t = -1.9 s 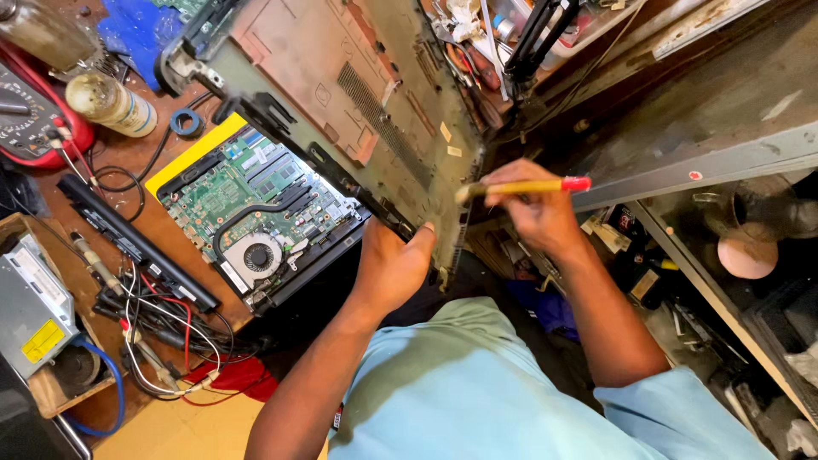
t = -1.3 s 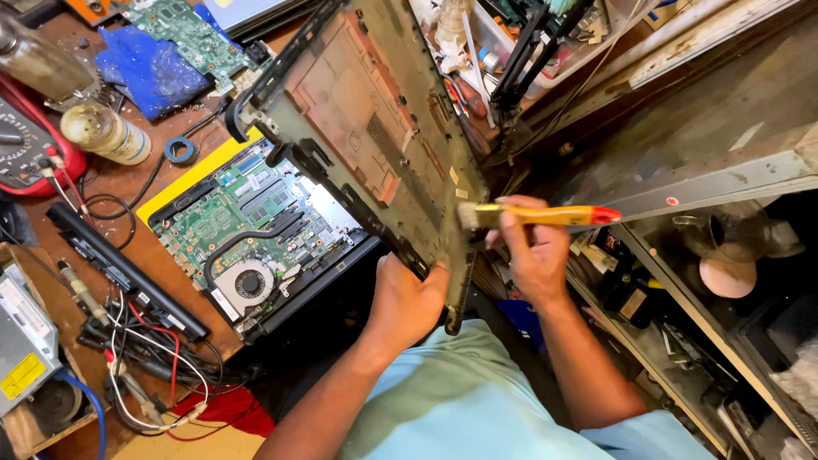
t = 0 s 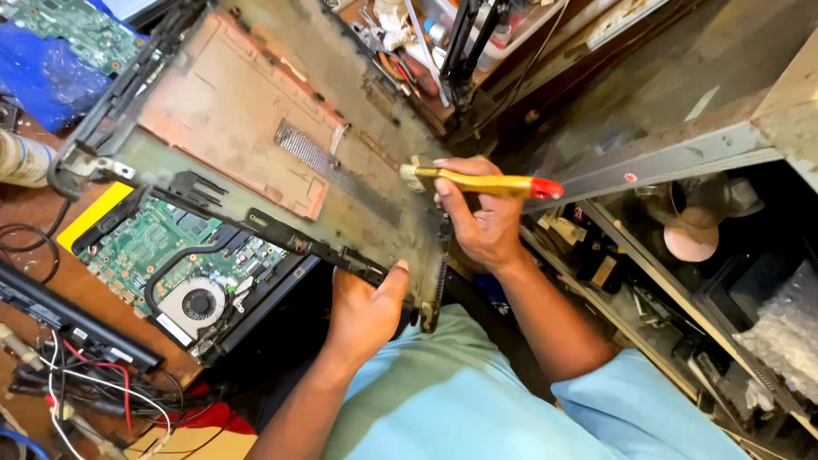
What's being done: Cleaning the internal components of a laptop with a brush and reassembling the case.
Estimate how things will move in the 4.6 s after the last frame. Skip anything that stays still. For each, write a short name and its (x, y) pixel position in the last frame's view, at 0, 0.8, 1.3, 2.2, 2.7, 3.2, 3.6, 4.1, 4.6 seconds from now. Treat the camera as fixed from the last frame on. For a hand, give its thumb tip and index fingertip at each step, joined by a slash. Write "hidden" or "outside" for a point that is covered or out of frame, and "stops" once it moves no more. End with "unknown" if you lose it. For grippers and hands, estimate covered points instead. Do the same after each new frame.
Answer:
black laptop bottom cover: (281, 141) (310, 148) (300, 148) (330, 157) (325, 154) (259, 151) (298, 151) (285, 151) (263, 158)
yellow paintbrush with red tip: (483, 183) (506, 160) (469, 183) (480, 146) (510, 142) (493, 174) (515, 164) (501, 169) (492, 166)
left hand: (405, 264)/(396, 238) (394, 274)/(402, 265) (381, 282)/(388, 270) (402, 291)/(415, 277) (397, 286)/(406, 273) (375, 276)/(375, 249) (389, 280)/(398, 247) (395, 279)/(393, 245) (373, 276)/(370, 231)
right hand: (439, 180)/(438, 167) (465, 152)/(467, 138) (450, 192)/(450, 184) (438, 139)/(441, 122) (462, 128)/(468, 105) (462, 183)/(460, 178) (479, 168)/(477, 163) (459, 180)/(459, 177) (446, 176)/(449, 178)

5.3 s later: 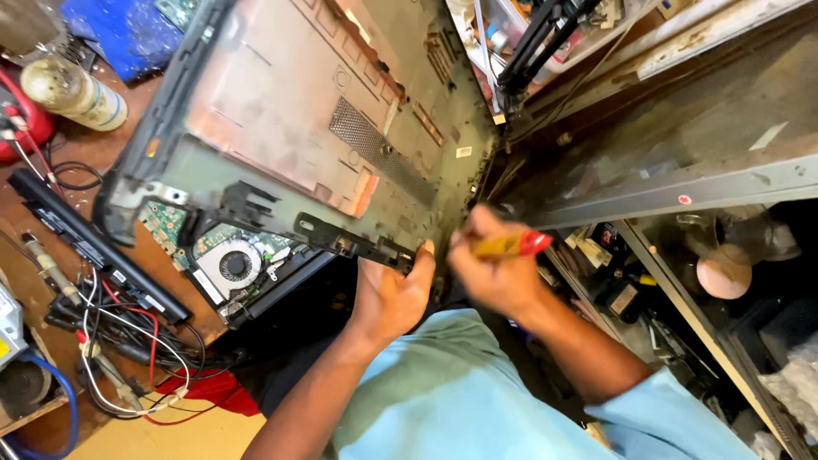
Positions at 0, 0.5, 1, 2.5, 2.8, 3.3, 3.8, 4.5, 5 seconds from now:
black laptop bottom cover: (320, 112) (323, 111) (327, 113) (362, 113) (352, 110) (381, 120) (408, 160) (403, 151) (379, 136)
yellow paintbrush with red tip: (501, 245) (493, 249) (551, 180) (484, 246) (500, 217) (520, 214) (525, 190) (553, 148) (496, 214)
left hand: (426, 247)/(422, 211) (430, 236)/(423, 207) (428, 235)/(414, 206) (373, 195)/(406, 231) (389, 200)/(405, 223) (414, 235)/(413, 243) (428, 265)/(429, 282) (421, 271)/(428, 285) (403, 255)/(415, 268)
right hand: (451, 242)/(462, 247) (447, 250)/(459, 258) (512, 158)/(512, 168) (425, 251)/(431, 250) (444, 221)/(450, 217) (466, 190)/(473, 193) (493, 164)/(498, 168) (509, 118)/(512, 123) (434, 197)/(442, 199)

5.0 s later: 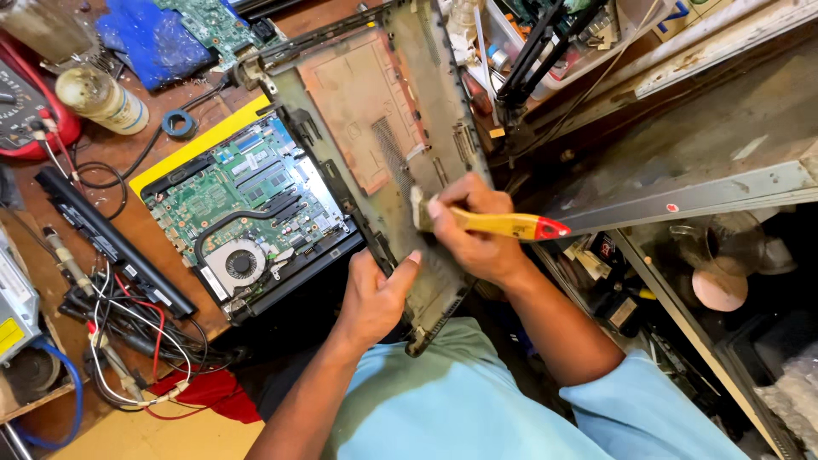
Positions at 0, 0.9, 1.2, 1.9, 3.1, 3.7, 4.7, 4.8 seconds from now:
black laptop bottom cover: (383, 147) (386, 153) (400, 176) (399, 183) (319, 133) (304, 125) (293, 119) (280, 120)
yellow paintbrush with red tip: (492, 221) (461, 214) (449, 216) (433, 263) (465, 262) (461, 235) (479, 221) (486, 212)
left hand: (402, 260)/(413, 273) (406, 265)/(403, 295) (403, 268)/(399, 276) (383, 253)/(400, 247) (360, 213)/(367, 205) (355, 211)/(356, 203) (351, 208)/(352, 196) (348, 208)/(345, 196)
right hand: (432, 204)/(441, 206) (408, 188)/(414, 194) (385, 210)/(393, 209) (376, 261)/(395, 264) (408, 258)/(415, 259) (426, 232)/(432, 246) (427, 217)/(437, 226) (440, 212)/(446, 220)

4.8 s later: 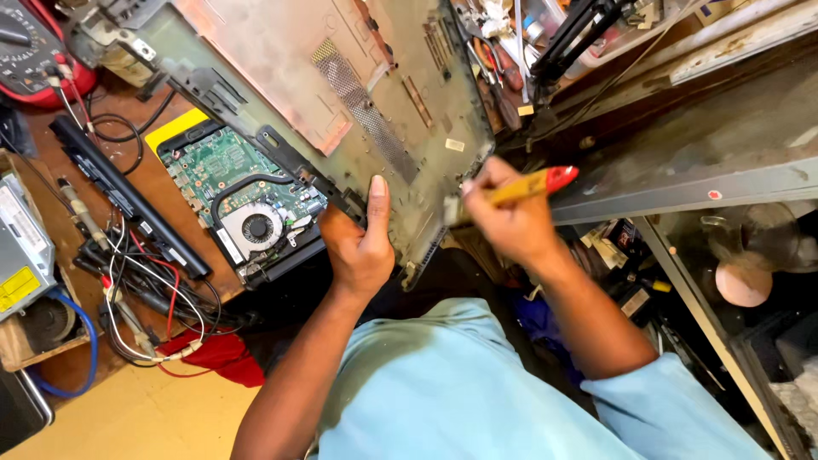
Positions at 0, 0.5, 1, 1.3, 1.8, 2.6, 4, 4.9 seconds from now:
black laptop bottom cover: (313, 79) (288, 76) (311, 76) (320, 75) (336, 81) (300, 105) (342, 114) (357, 116)
yellow paintbrush with red tip: (514, 192) (608, 170) (602, 185) (603, 193) (505, 249) (509, 163) hidden hidden
laptop body with green motherboard: (253, 195) (253, 195) (253, 195) (253, 195) (253, 195) (253, 195) (253, 195) (302, 165)
left hand: (378, 177)/(374, 165) (366, 182)/(354, 168) (368, 180)/(355, 159) (374, 178)/(360, 154) (382, 182)/(373, 161) (350, 202)/(346, 189) (218, 272)/(246, 212) (192, 274)/(178, 251)
right hand: (466, 190)/(471, 198) (602, 130)/(598, 125) (591, 147)/(580, 141) (574, 158)/(576, 145) (450, 267)/(461, 259) (474, 164)/(495, 170) (423, 159)/(567, 130) (451, 79)/(475, 57)

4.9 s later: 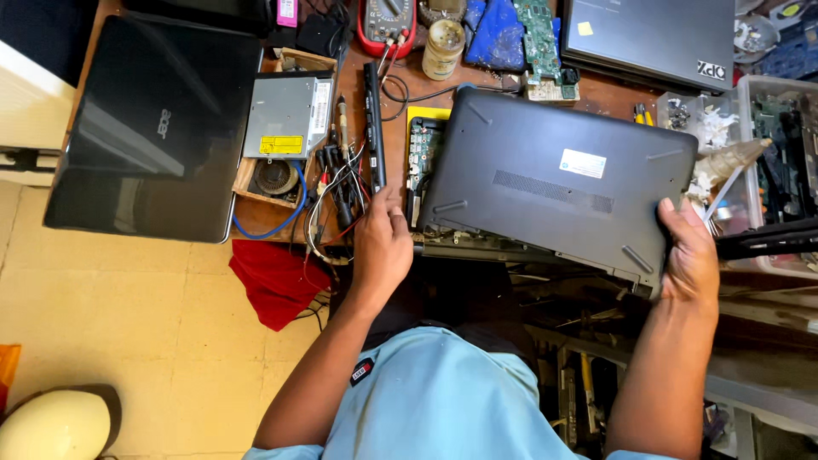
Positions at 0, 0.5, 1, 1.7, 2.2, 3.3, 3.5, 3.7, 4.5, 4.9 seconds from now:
black laptop bottom cover: (556, 181) (525, 177) (516, 177) (537, 165) (555, 171) (531, 178) (548, 173) (553, 170) (534, 180) (522, 186)
laptop body with green motherboard: (511, 189) (513, 193) (512, 187) (531, 176) (548, 178) (533, 182) (541, 183) (542, 183) (533, 186) (526, 190)
left hand: (396, 208)/(393, 187) (409, 201)/(406, 219) (421, 202)/(410, 208) (432, 177)/(436, 193) (460, 200)/(465, 192) (457, 207)/(455, 199) (454, 202)/(453, 199) (449, 200)/(439, 187) (462, 213)/(427, 189) (463, 214)/(432, 198)
right hand: (667, 203)/(680, 199) (622, 180)/(621, 163) (595, 178)/(597, 178) (628, 163)/(631, 174) (656, 154)/(655, 156) (621, 167)/(619, 167) (651, 151)/(652, 158) (667, 136)/(667, 146) (622, 165)/(625, 163) (609, 170)/(607, 174)

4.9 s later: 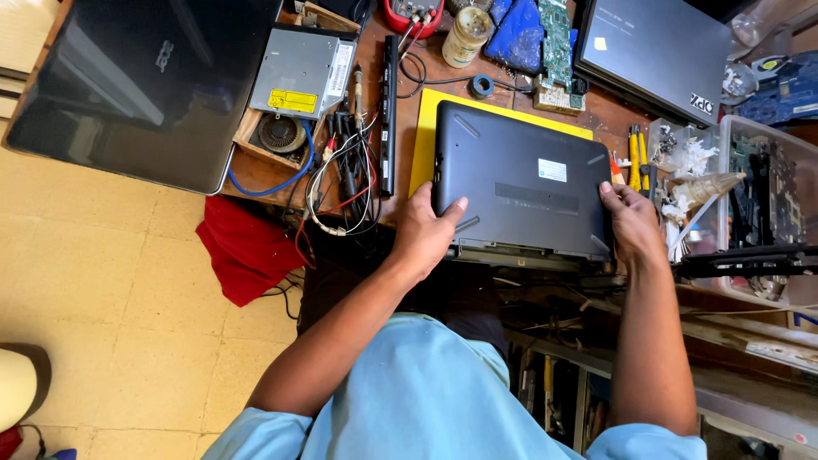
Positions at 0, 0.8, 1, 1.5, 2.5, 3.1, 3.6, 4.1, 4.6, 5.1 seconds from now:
black laptop bottom cover: (524, 183) (546, 173) (534, 180) (518, 184) (533, 179) (535, 175) (529, 181) (524, 181) (576, 151) (583, 184)
laptop body with green motherboard: (523, 189) (534, 186) (529, 188) (517, 191) (531, 187) (534, 184) (528, 189) (522, 189) (576, 151) (586, 175)
left hand: (470, 199)/(438, 181) (460, 206)/(452, 183) (461, 210)/(455, 191) (460, 211)/(453, 189) (451, 176)/(447, 180) (469, 204)/(454, 177) (470, 211)/(452, 181) (449, 194)/(446, 181) (452, 153)/(439, 178) (449, 155)/(464, 136)
right hand: (604, 180)/(600, 185) (637, 161)/(643, 160) (618, 175)/(623, 171) (596, 190)/(602, 184) (617, 195)/(622, 213) (624, 202)/(630, 201) (608, 219)/(623, 214) (611, 197)/(602, 204) (696, 180)/(676, 166) (722, 199)/(702, 166)

